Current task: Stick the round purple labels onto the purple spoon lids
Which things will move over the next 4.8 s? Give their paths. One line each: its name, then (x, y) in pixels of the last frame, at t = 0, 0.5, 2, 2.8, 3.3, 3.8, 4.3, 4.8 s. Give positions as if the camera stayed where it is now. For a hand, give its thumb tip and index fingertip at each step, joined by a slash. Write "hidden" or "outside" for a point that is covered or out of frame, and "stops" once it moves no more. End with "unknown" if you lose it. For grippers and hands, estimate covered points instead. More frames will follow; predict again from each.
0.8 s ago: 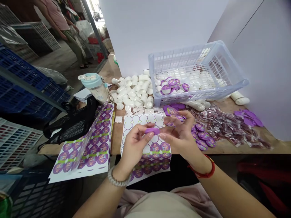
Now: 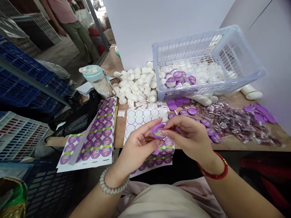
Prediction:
purple spoon lid: (158, 130) (157, 131) (160, 135) (158, 134) (156, 135) (156, 138) (156, 140) (155, 141)
round purple label: (160, 133) (159, 134) (160, 135) (158, 134) (156, 134) (156, 138) (156, 140) (155, 141)
left hand: (165, 141)/(164, 120) (164, 141)/(163, 120) (166, 138)/(162, 127) (164, 134)/(157, 126) (166, 137)/(159, 128) (164, 133)/(158, 131) (162, 135)/(157, 131) (165, 139)/(158, 134)
right hand: (162, 131)/(165, 130) (161, 132)/(162, 132) (167, 132)/(172, 111) (166, 141)/(166, 134) (171, 142)/(165, 144) (170, 146)/(165, 148) (169, 148)/(164, 150) (167, 148)/(165, 150)

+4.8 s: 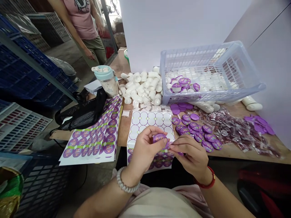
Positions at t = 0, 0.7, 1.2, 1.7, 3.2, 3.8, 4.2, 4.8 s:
purple spoon lid: (160, 140) (169, 141) (165, 136) (172, 136) (176, 135) hidden hidden hidden
round purple label: (160, 140) (169, 141) (165, 136) (172, 136) (176, 135) hidden hidden hidden
left hand: (170, 140)/(164, 134) (180, 144)/(180, 135) (171, 132)/(172, 132) (176, 132)/(175, 130) (158, 126)/(157, 117) (155, 139)/(158, 125) (160, 145)/(163, 139) (157, 142)/(161, 143)
right hand: (171, 149)/(170, 150) (173, 142)/(179, 135) (166, 141)/(164, 143) (172, 139)/(167, 142) (177, 136)/(177, 143) (189, 126)/(194, 120) (163, 146)/(161, 142) (162, 141)/(161, 143)

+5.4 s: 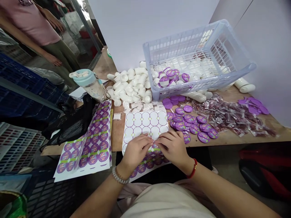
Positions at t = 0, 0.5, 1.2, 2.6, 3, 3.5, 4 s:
purple spoon lid: hidden hidden hidden hidden (173, 97) (173, 116) (183, 132)
round purple label: (155, 145) (156, 144) (167, 144) (202, 127) (199, 125) (203, 116) (191, 136)
left hand: (152, 142)/(156, 143) (152, 144)/(156, 143) (153, 145)/(155, 140) (171, 109)/(165, 104) (175, 98)/(175, 89) (182, 118)/(173, 106) (195, 149)/(190, 115)
right hand: (157, 140)/(156, 143) (157, 142)/(157, 142) (173, 143)/(171, 147) (204, 130)/(207, 122) (200, 126)/(201, 122) (207, 121)/(206, 122) (193, 132)/(191, 134)

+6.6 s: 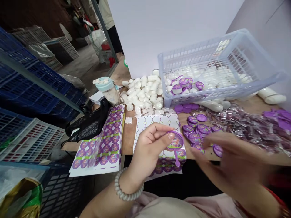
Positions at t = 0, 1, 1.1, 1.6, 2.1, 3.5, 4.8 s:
left hand: (178, 133)/(173, 132) (182, 133)/(177, 130) (183, 133)/(179, 130) (170, 139)/(167, 127) (154, 154)/(154, 139) (154, 155)/(158, 149) (151, 153)/(157, 151)
right hand: (185, 150)/(183, 137) (176, 143)/(180, 148) (176, 143)/(182, 148) (205, 129)/(197, 123) (201, 120)/(201, 113) (200, 120)/(193, 120) (182, 114)/(182, 112)

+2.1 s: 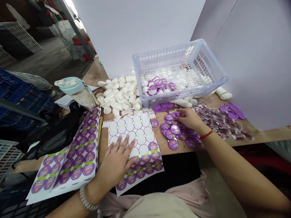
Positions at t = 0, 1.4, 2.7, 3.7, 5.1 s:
purple spoon lid: hidden hidden (159, 112) (140, 141) (146, 145)
left hand: (134, 157)/(135, 142) (133, 159)/(137, 151) (130, 157)/(136, 154) (136, 149)/(146, 143) (149, 151)/(151, 146)
right hand: (176, 117)/(176, 112) (174, 118)/(169, 119) (159, 113)/(160, 112) (156, 152)/(152, 146) (166, 145)/(178, 124)

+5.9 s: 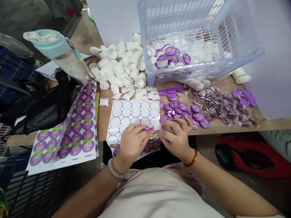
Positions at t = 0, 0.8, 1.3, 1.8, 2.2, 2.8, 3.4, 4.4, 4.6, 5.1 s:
purple spoon lid: (149, 128) (147, 120) (155, 128) (155, 128) (155, 128) (153, 129) (158, 133) (153, 132) (151, 129) hidden
round purple label: (156, 133) (175, 136) (157, 132) (155, 131) (156, 132) (154, 129) (158, 132) (153, 131) (151, 129) hidden
left hand: (151, 133)/(154, 129) (148, 128)/(155, 120) (161, 138)/(159, 117) (159, 138)/(158, 118) (161, 138)/(159, 118) (159, 130)/(149, 125) (160, 134)/(158, 128) (157, 130)/(156, 126) (156, 127)/(157, 125) (149, 139)/(148, 121)
right hand: (159, 131)/(158, 134) (179, 137)/(181, 139) (160, 130)/(165, 130) (158, 130)/(162, 130) (159, 130)/(163, 130) (161, 131)/(158, 122) (154, 142)/(160, 142) (149, 139)/(156, 143) (152, 134)/(154, 134) (180, 102)/(180, 97)

